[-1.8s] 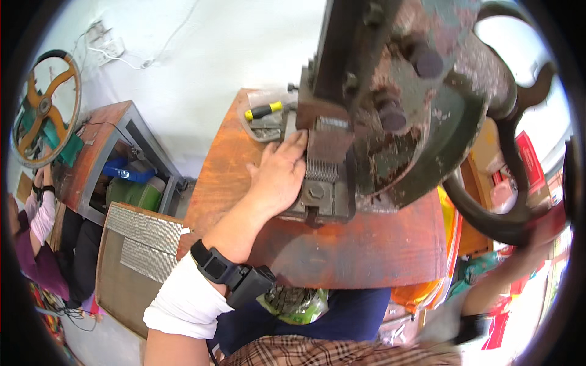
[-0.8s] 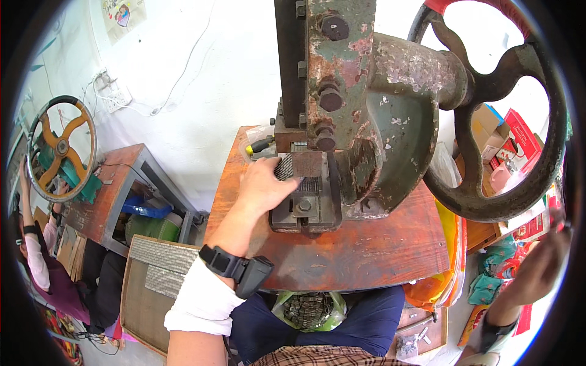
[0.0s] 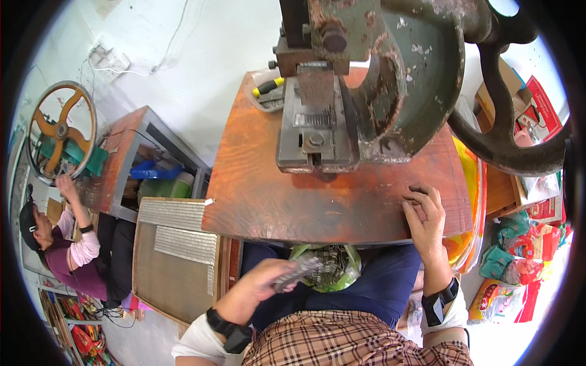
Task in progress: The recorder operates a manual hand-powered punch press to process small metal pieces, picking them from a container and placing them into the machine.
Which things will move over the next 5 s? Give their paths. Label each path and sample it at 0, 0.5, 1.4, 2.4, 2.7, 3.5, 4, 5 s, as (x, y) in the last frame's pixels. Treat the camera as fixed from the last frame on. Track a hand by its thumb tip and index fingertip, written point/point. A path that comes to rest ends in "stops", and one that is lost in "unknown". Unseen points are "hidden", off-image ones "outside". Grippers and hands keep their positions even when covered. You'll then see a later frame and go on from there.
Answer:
dark press handwheel with red grip: (494, 32) (494, 32) (494, 32) (494, 32) (494, 32) (494, 32) (494, 32) (516, 32)
stack of small metal strips: hidden (159, 236) (167, 240) (222, 165) (299, 117) (316, 126) (326, 123) (330, 125)
left hand: (291, 260)/(300, 268) (161, 241)/(156, 239) (169, 245)/(163, 238) (216, 172)/(216, 164) (301, 128)/(285, 124) (297, 121)/(299, 101) (305, 123)/(306, 97) (307, 128)/(308, 103)
right hand: (406, 206)/(408, 196) (416, 213)/(415, 208) (423, 205)/(422, 202) (401, 209)/(403, 205) (398, 211)/(401, 206) (396, 212)/(399, 207) unknown

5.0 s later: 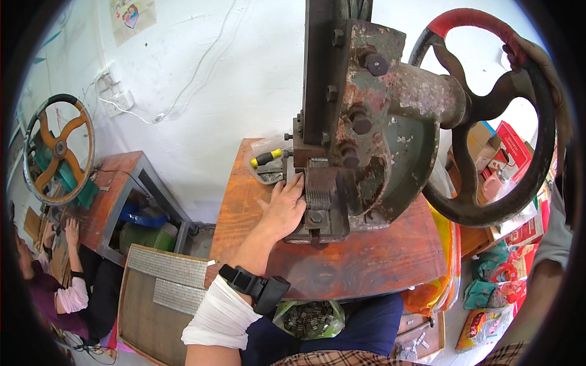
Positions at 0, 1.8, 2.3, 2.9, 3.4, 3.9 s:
dark press handwheel with red grip: (481, 106) (467, 108) stops
stack of small metal strips: (317, 198) (291, 188) (280, 271) (298, 264) (263, 299) hidden
left hand: (298, 201)/(298, 178) (303, 203)/(282, 181) (283, 283)/(270, 264) (303, 276)/(288, 256) (247, 281)/(272, 289) (266, 313)/(265, 315)
right hand: (512, 37)/(509, 51) (524, 214)/(522, 195) (386, 278)/(389, 271) (342, 281)/(344, 266) stops

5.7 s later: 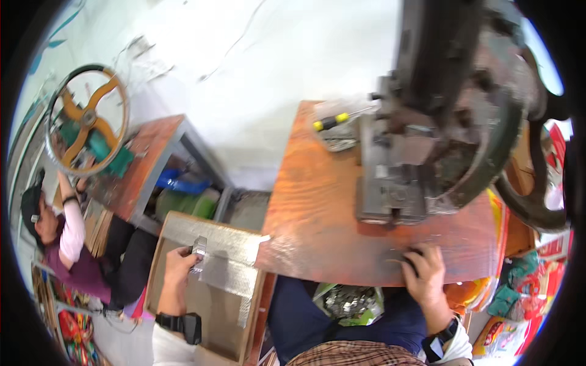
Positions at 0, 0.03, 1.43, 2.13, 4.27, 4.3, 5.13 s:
stack of small metal strips: (198, 254) (204, 247) (390, 170) (392, 168) (374, 154) (371, 155) (342, 236)
left hand: (203, 255)/(201, 247) (208, 251)/(207, 242) (368, 163)/(372, 138) (371, 169)/(376, 144) (388, 169)/(366, 149) (384, 171)/(361, 150) (351, 248)/(330, 223)
right hand: (406, 265)/(410, 256) (405, 265)/(409, 257) (392, 183)/(412, 163) (428, 192)/(445, 164) unknown

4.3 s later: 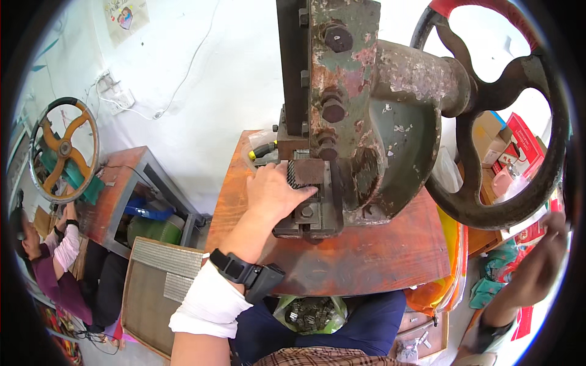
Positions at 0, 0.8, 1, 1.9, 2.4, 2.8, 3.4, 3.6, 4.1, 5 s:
stack of small metal strips: (294, 175) (277, 250) (273, 246) hidden hidden hidden hidden hidden hidden hidden
stack of small metal strips: hidden hidden hidden hidden (172, 277) (174, 281) (172, 278) (173, 278) (220, 226) (305, 187)
left hand: (307, 188)/(285, 171) (285, 260)/(265, 239) (284, 253)/(262, 237) (235, 295)/(233, 293) (172, 278)/(165, 276) (178, 284)/(167, 273) (175, 284)/(168, 276) (174, 284)/(167, 276) (220, 227)/(219, 218) (288, 188)/(292, 169)
right hand: (543, 245)/(542, 231) (393, 266)/(396, 259) (392, 263)/(394, 257) (392, 265)/(393, 260) (401, 260)/(400, 255) (402, 259)/(401, 255) (401, 259)/(400, 255) (402, 260)/(402, 256) (386, 264)/(388, 259) (372, 262)/(378, 255)

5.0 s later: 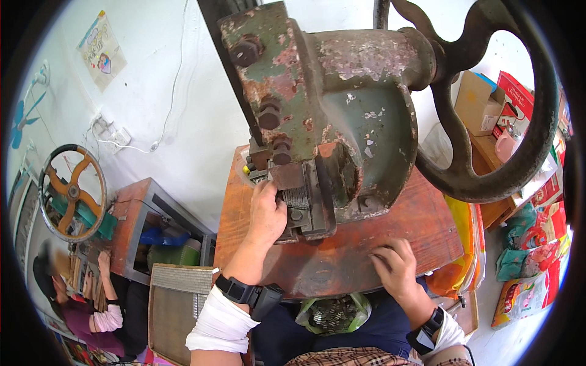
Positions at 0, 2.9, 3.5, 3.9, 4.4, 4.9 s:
stack of small metal strips: (296, 197) (287, 180) (292, 271) (303, 272) (280, 283) (311, 322)
left hand: (280, 200)/(280, 182) (294, 194)/(280, 179) (293, 283)/(277, 262) (306, 285)/(290, 261) (276, 276)/(285, 276) (303, 316)/(303, 314)

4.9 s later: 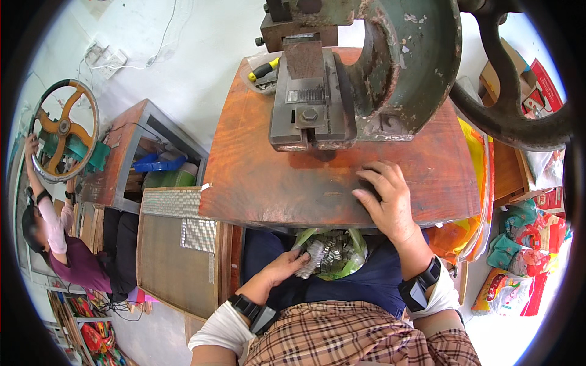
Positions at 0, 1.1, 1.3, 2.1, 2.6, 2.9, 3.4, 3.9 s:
stack of small metal strips: hidden (197, 230) (195, 229) (242, 141) (313, 96) (314, 105) (327, 102) (329, 101)
left hand: (302, 250)/(301, 248) (200, 237)/(191, 229) (196, 235)/(188, 228) (240, 152)/(234, 143) (319, 89)/(306, 84) (292, 94)/(295, 83) (303, 97)/(305, 77) (306, 102)/(305, 79)
right hand: (357, 193)/(364, 172) (376, 194)/(378, 178) (375, 194)/(377, 177) (365, 196)/(368, 181) (362, 195)/(366, 178) (362, 197)/(366, 180) (364, 197)/(367, 182) (372, 167)/(376, 152)

